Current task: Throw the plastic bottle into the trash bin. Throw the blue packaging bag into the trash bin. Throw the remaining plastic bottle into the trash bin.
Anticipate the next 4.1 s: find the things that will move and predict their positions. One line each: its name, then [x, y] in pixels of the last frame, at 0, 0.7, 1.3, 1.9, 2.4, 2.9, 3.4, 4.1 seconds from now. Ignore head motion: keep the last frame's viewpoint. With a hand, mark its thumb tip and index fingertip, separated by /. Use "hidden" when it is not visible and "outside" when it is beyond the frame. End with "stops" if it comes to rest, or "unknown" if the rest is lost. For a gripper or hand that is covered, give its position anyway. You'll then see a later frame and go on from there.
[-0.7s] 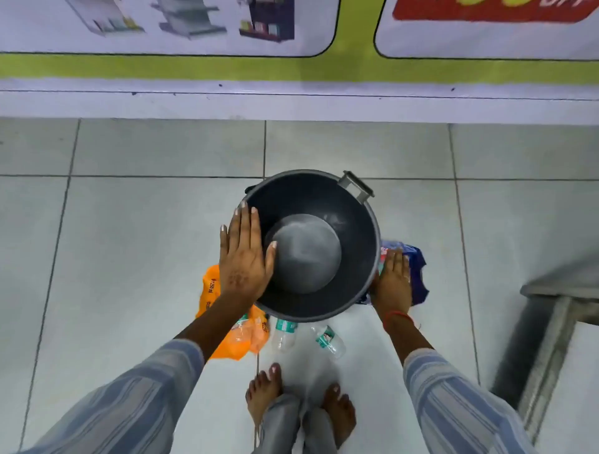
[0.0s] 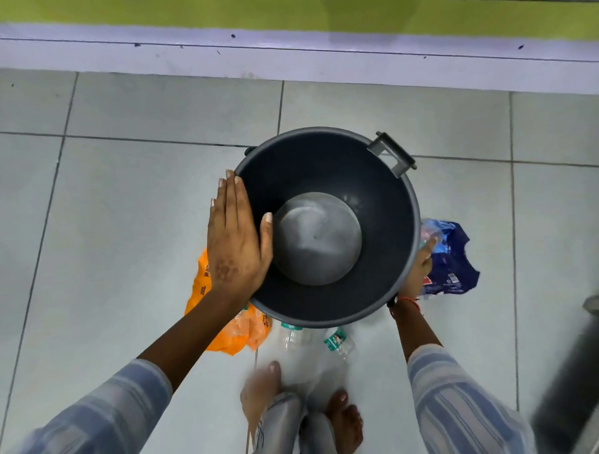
clear plastic bottle with teal label: [427, 236] [310, 230] [308, 233] [308, 233] hidden hidden hidden hidden
blue Thums Up packaging bag: [449, 258] [449, 258] [439, 261] [366, 154] [314, 248] stops
clear plastic bottle with teal label: [338, 342] [338, 342] [338, 342] [338, 342] [338, 342] [326, 328] [299, 366] hidden
right hand: [400, 244]/[438, 241] [314, 249]/[301, 225] [386, 278]/[396, 276] [360, 254]/[345, 211] [323, 246]/[333, 218] [327, 334]/[350, 314] [295, 382]/[317, 340] [271, 334]/[269, 308]

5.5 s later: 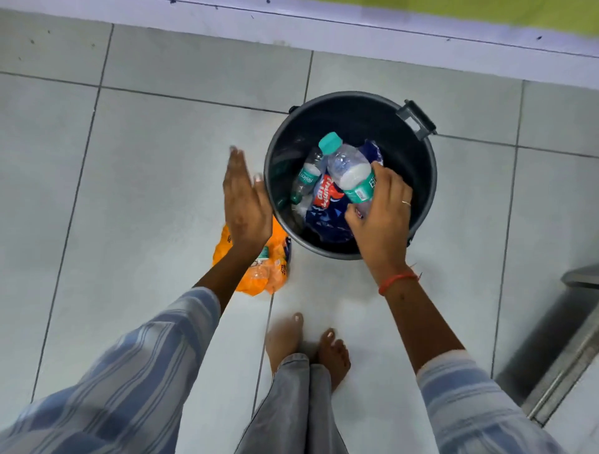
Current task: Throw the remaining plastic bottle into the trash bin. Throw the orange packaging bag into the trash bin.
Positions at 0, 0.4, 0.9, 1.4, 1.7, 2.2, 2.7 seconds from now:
clear plastic bottle with teal label: [352, 175] [305, 208] [305, 208] [305, 208] [305, 208] [305, 208] hidden
clear plastic bottle with teal label: [260, 263] [259, 237] [234, 195] [338, 174] [338, 174] [338, 174] hidden
orange Fanta packaging bag: [249, 260] [249, 260] [249, 260] [249, 260] [249, 260] [239, 234] [320, 149]
left hand: [256, 173]/[238, 151] [263, 240]/[243, 231] [252, 211]/[218, 200] [339, 191]/[297, 153] [273, 233]/[237, 223] [263, 253]/[249, 242] [324, 216]/[332, 179]
right hand: [349, 203]/[379, 165] [375, 182]/[422, 148] [381, 182]/[422, 152] [386, 184]/[422, 152] [390, 177]/[421, 154] [386, 174]/[420, 153] [406, 179]/[433, 155]

